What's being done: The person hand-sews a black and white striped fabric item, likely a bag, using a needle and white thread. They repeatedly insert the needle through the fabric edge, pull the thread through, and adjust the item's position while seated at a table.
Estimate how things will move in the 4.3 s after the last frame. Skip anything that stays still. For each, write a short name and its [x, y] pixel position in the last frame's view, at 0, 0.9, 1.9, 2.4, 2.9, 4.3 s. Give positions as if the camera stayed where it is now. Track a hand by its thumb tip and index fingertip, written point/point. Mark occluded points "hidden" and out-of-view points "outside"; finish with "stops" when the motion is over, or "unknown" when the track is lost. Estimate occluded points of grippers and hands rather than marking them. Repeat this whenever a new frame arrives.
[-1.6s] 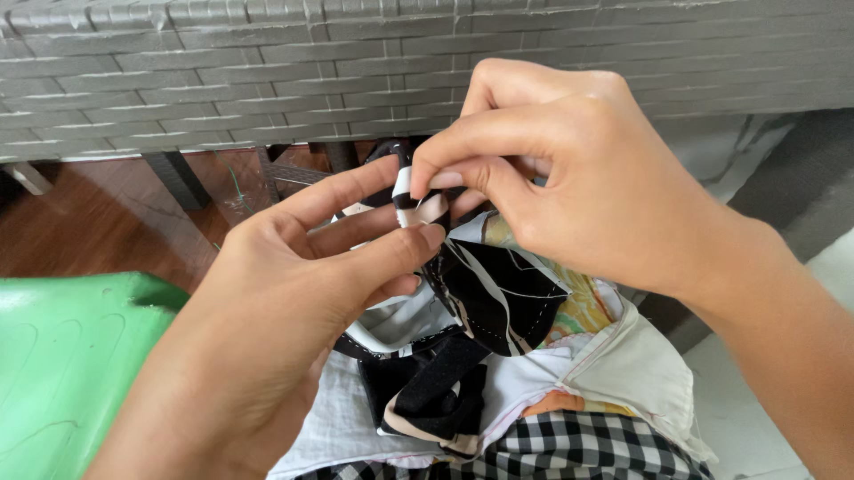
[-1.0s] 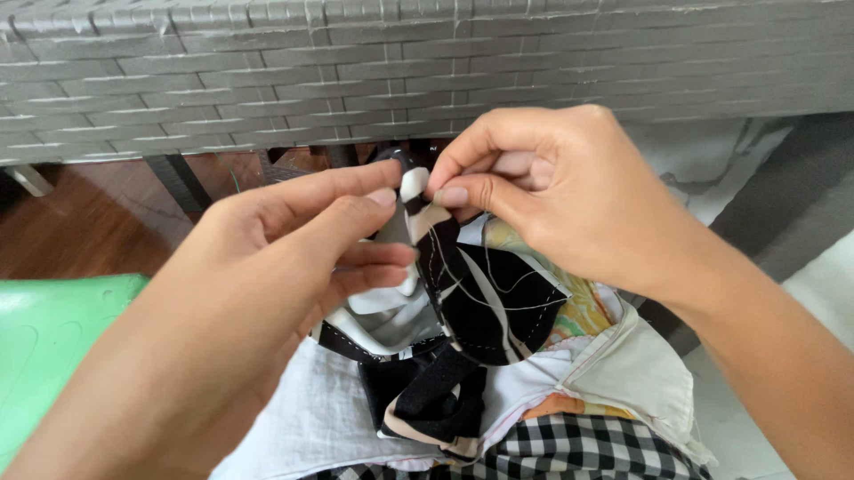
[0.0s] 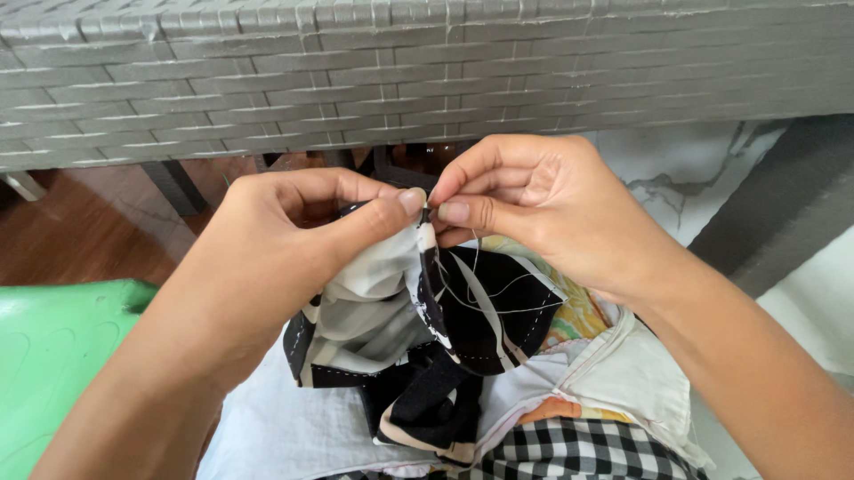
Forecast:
left hand: [403, 206]/[396, 219] [392, 202]/[403, 221] [389, 192]/[395, 211] [389, 186]/[395, 213] [393, 184]/[399, 206] [415, 186]/[415, 190]
right hand: [453, 204]/[440, 194] [449, 209]/[430, 212] [446, 199]/[410, 156] [434, 246]/[420, 133] [427, 248]/[447, 230] [463, 189]/[453, 155]

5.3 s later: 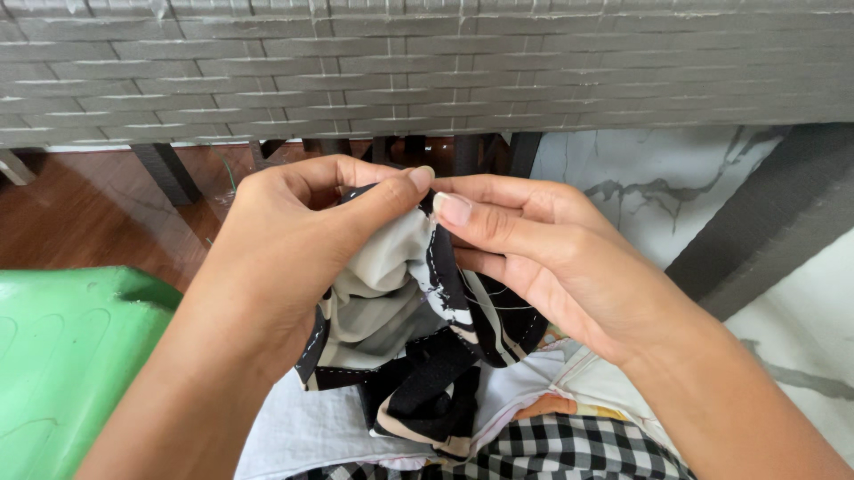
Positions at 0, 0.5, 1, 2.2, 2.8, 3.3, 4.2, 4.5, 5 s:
black and white striped fabric bag: [411, 296] [413, 297] [417, 314] [369, 310] [393, 300] [410, 307] [408, 304] [418, 307] [428, 312]
sewing needle with white thread: [432, 195] [429, 192] [501, 158] [662, 205] [448, 199] [420, 202] [417, 198] [422, 196] [440, 210]
left hand: [410, 180]/[413, 191] [386, 179]/[405, 212] [388, 195]/[404, 226] [204, 198]/[228, 216] [336, 175]/[362, 213] [381, 185]/[406, 211] [378, 171]/[386, 198] [398, 189]/[388, 202] [417, 243]/[420, 212]
right hand: [463, 198]/[420, 195] [452, 234]/[434, 173] [516, 165]/[503, 164] [676, 203]/[672, 193] [466, 219]/[455, 244] [433, 211]/[436, 243] [433, 204]/[429, 233] [429, 195]/[416, 217] [447, 217]/[426, 224]

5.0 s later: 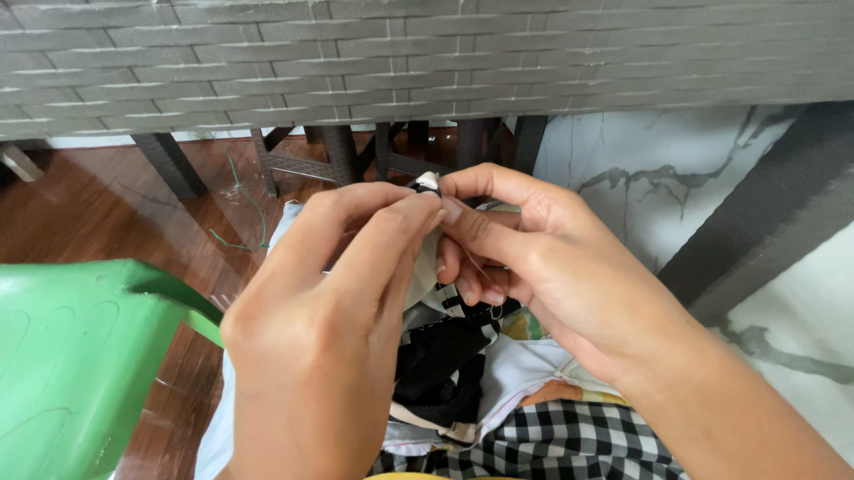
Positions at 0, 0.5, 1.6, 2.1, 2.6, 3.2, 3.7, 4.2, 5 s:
black and white striped fabric bag: [430, 304] [438, 309] [452, 291] [437, 332] [415, 299] [374, 303] [368, 307] [385, 310] [433, 280]
sewing needle with white thread: [442, 200] [451, 203] [474, 205] [460, 197] [564, 189] [676, 203] [686, 206] [593, 197] [566, 108]
left hand: [418, 233]/[421, 201] [431, 221]/[421, 198] [481, 240]/[426, 186] [402, 192]/[452, 260] [320, 159]/[335, 167] [173, 196]/[186, 202] [150, 209]/[162, 216] [251, 189]/[263, 205] [399, 221]/[383, 193]
right hand: [448, 207]/[428, 215] [460, 212]/[438, 215] [484, 233]/[459, 228] [474, 197]/[450, 211] [584, 206]/[567, 218] [693, 215]/[673, 220] [701, 212]/[683, 219] [608, 207]/[593, 202] [583, 107]/[562, 109]

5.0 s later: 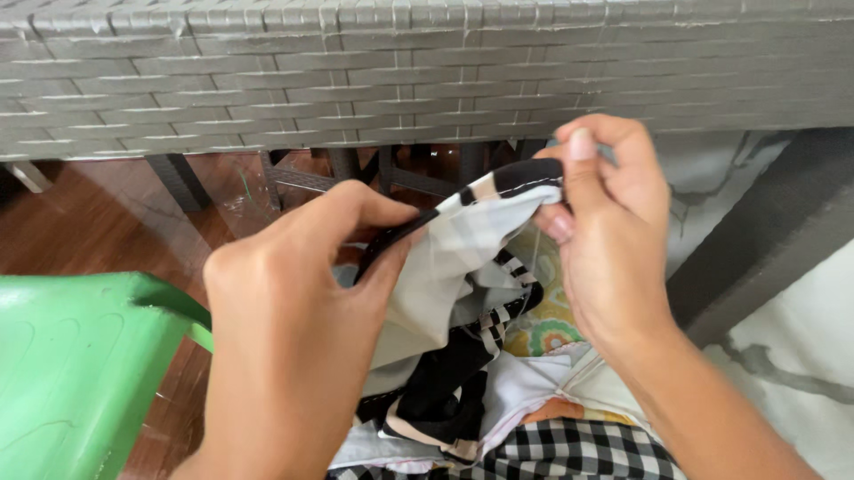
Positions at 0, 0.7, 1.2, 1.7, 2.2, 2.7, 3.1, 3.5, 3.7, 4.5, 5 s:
black and white striped fabric bag: [440, 293] [456, 303] [447, 300] [462, 297] [459, 300] [464, 303] [451, 294] [473, 194] [475, 195] [423, 234] [419, 234]
sewing needle with white thread: [567, 132] [544, 145] [483, 172] [470, 190] [468, 189] [470, 187] [476, 200] hidden hidden hidden hidden
left hand: [410, 237]/[395, 211] [437, 245]/[440, 251] [402, 231]/[406, 248] [452, 247]/[428, 266] [446, 243]/[426, 265] [458, 244]/[432, 270] [488, 265]/[453, 270] [514, 280]/[500, 256] [507, 309]/[504, 267] [539, 324]/[533, 268] [535, 325]/[528, 285]
right hand: [584, 132]/[564, 132] [559, 150]/[546, 151] [512, 191]/[497, 189] [491, 212]/[489, 226] [494, 208]/[492, 224] [489, 210]/[488, 226] [497, 218]/[467, 228] [519, 227]/[484, 210] [523, 227]/[486, 206] [522, 240]/[485, 214] [526, 248]/[487, 219]

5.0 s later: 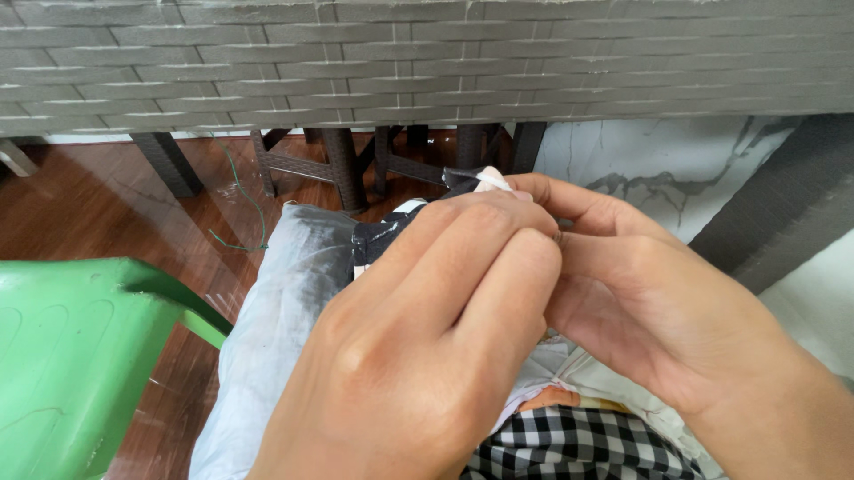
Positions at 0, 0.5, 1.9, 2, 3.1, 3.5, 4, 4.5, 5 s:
black and white striped fabric bag: [416, 216] [414, 222] [471, 319] [471, 319] [471, 313] [468, 312] [466, 316] [463, 322] [455, 321]
left hand: [541, 312]/[535, 267] [530, 313]/[533, 264] [495, 223]/[483, 186] [495, 225]/[483, 184] [491, 224]/[494, 165] [493, 215]/[489, 161] [495, 210]/[493, 164] [501, 217]/[498, 167] [492, 214]/[495, 178]
right hand: [529, 234]/[488, 204] [529, 223]/[487, 202] [510, 219]/[468, 199] [510, 221]/[468, 199] [516, 215]/[478, 183] [521, 213]/[485, 185] [520, 213]/[487, 183] [524, 212]/[488, 184] [523, 203]/[497, 183]

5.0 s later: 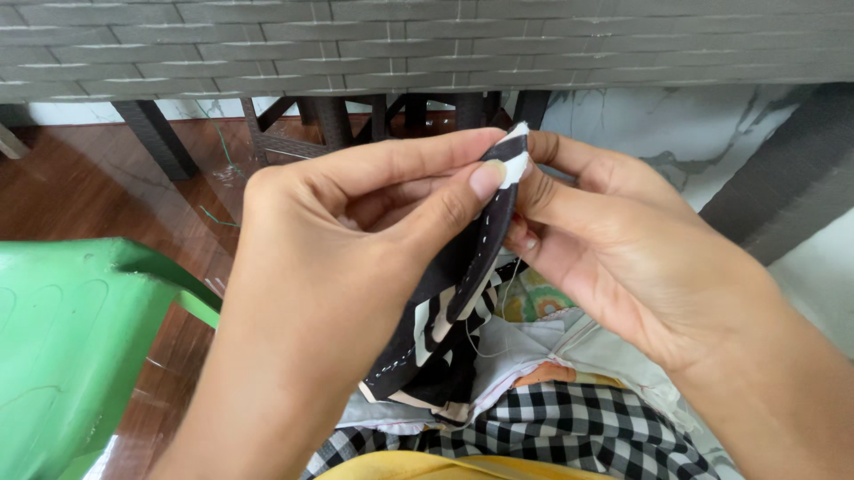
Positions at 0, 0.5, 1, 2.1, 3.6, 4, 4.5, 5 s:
black and white striped fabric bag: [451, 293] [433, 300] [439, 308] [431, 272] [370, 268] [375, 258] [387, 257] [381, 253]
sewing needle with white thread: [523, 160] [467, 154] [483, 173] [535, 83] [679, 164] [671, 193] [509, 176] [425, 268]
left hand: [488, 178]/[492, 142] [471, 193]/[476, 178] [481, 203]/[480, 191] [362, 132]/[364, 138] [147, 168]/[171, 173] [137, 151]/[157, 161] [274, 160]/[227, 111] [277, 127]/[239, 95]
right hand: [522, 172]/[495, 152] [554, 133]/[524, 104] [510, 177]/[478, 173] [556, 89]/[525, 77] [689, 171]/[694, 149] [676, 195]/[678, 174] [540, 170]/[503, 149] [436, 260]/[426, 265]

